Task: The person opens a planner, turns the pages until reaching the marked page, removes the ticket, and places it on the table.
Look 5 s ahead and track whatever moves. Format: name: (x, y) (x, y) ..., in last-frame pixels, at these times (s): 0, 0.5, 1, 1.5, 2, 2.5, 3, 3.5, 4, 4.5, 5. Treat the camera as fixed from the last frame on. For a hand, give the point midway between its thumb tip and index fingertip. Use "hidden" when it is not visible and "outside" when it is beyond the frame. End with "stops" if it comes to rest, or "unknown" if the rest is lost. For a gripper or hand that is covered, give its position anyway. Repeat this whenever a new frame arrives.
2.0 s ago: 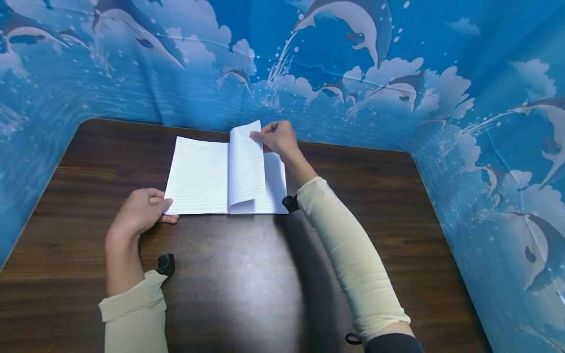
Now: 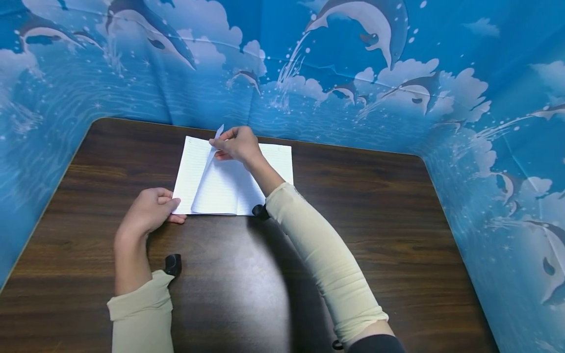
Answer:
right hand: (208, 141) (201, 149) (197, 170) (197, 175) (199, 174) (210, 162) (223, 158) (237, 155) (251, 156) (267, 153) (277, 155)

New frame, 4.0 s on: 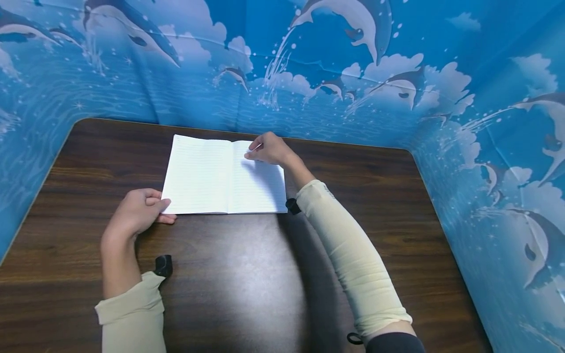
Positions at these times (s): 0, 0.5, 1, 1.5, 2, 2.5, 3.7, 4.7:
right hand: (240, 154) (256, 151) (267, 153) (266, 157) (263, 153) (269, 149) (249, 137) (222, 134)

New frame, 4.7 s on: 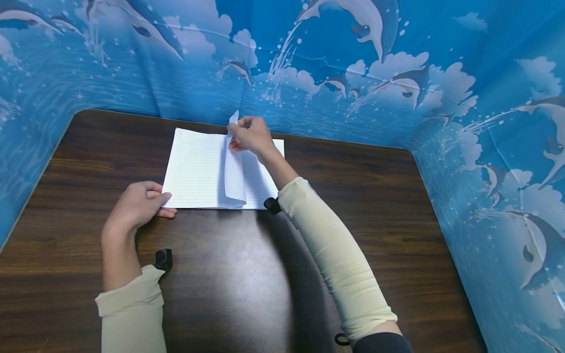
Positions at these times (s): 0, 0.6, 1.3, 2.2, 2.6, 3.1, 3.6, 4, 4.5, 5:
right hand: (224, 129) (207, 134) (193, 140) (187, 155) (185, 157) (186, 158) (206, 151) (212, 149) (227, 147) (244, 149)

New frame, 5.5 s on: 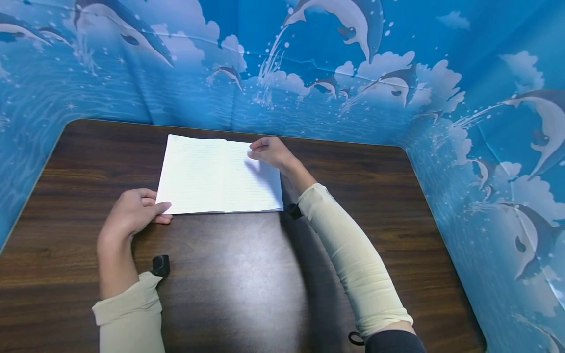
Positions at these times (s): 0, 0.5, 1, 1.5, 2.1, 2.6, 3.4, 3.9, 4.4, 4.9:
right hand: (242, 152) (247, 151) (257, 150) (262, 154) (260, 158) (259, 158) (268, 154) (260, 146) (250, 141) (231, 135)

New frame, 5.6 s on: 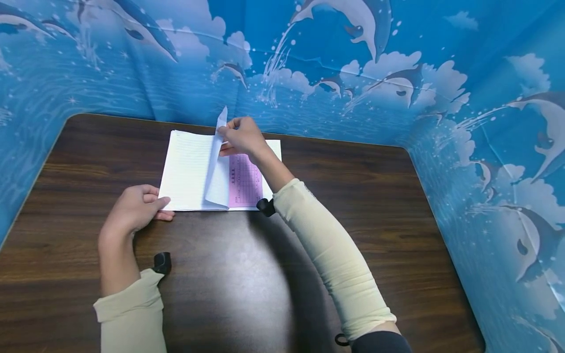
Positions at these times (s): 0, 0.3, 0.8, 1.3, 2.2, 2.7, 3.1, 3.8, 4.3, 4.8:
right hand: (214, 132) (207, 132) (193, 138) (184, 153) (182, 169) (191, 154) (219, 143) (255, 150) (250, 156) (250, 157)

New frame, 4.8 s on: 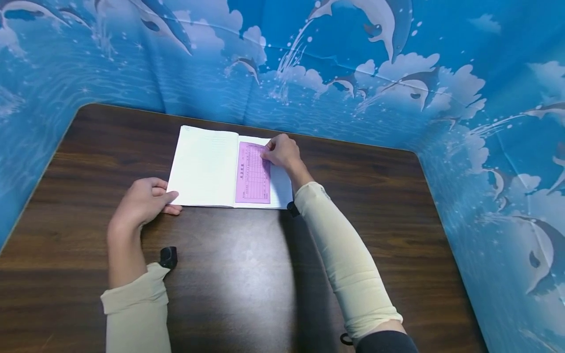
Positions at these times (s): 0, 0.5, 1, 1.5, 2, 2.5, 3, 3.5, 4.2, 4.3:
pink paper ticket: (253, 174) (254, 175) (268, 174) (286, 171) (303, 172) (310, 177) stops
right hand: (259, 154) (260, 152) (273, 151) (291, 149) (308, 151) (314, 160) (314, 157) (313, 153) (287, 167) (285, 168)

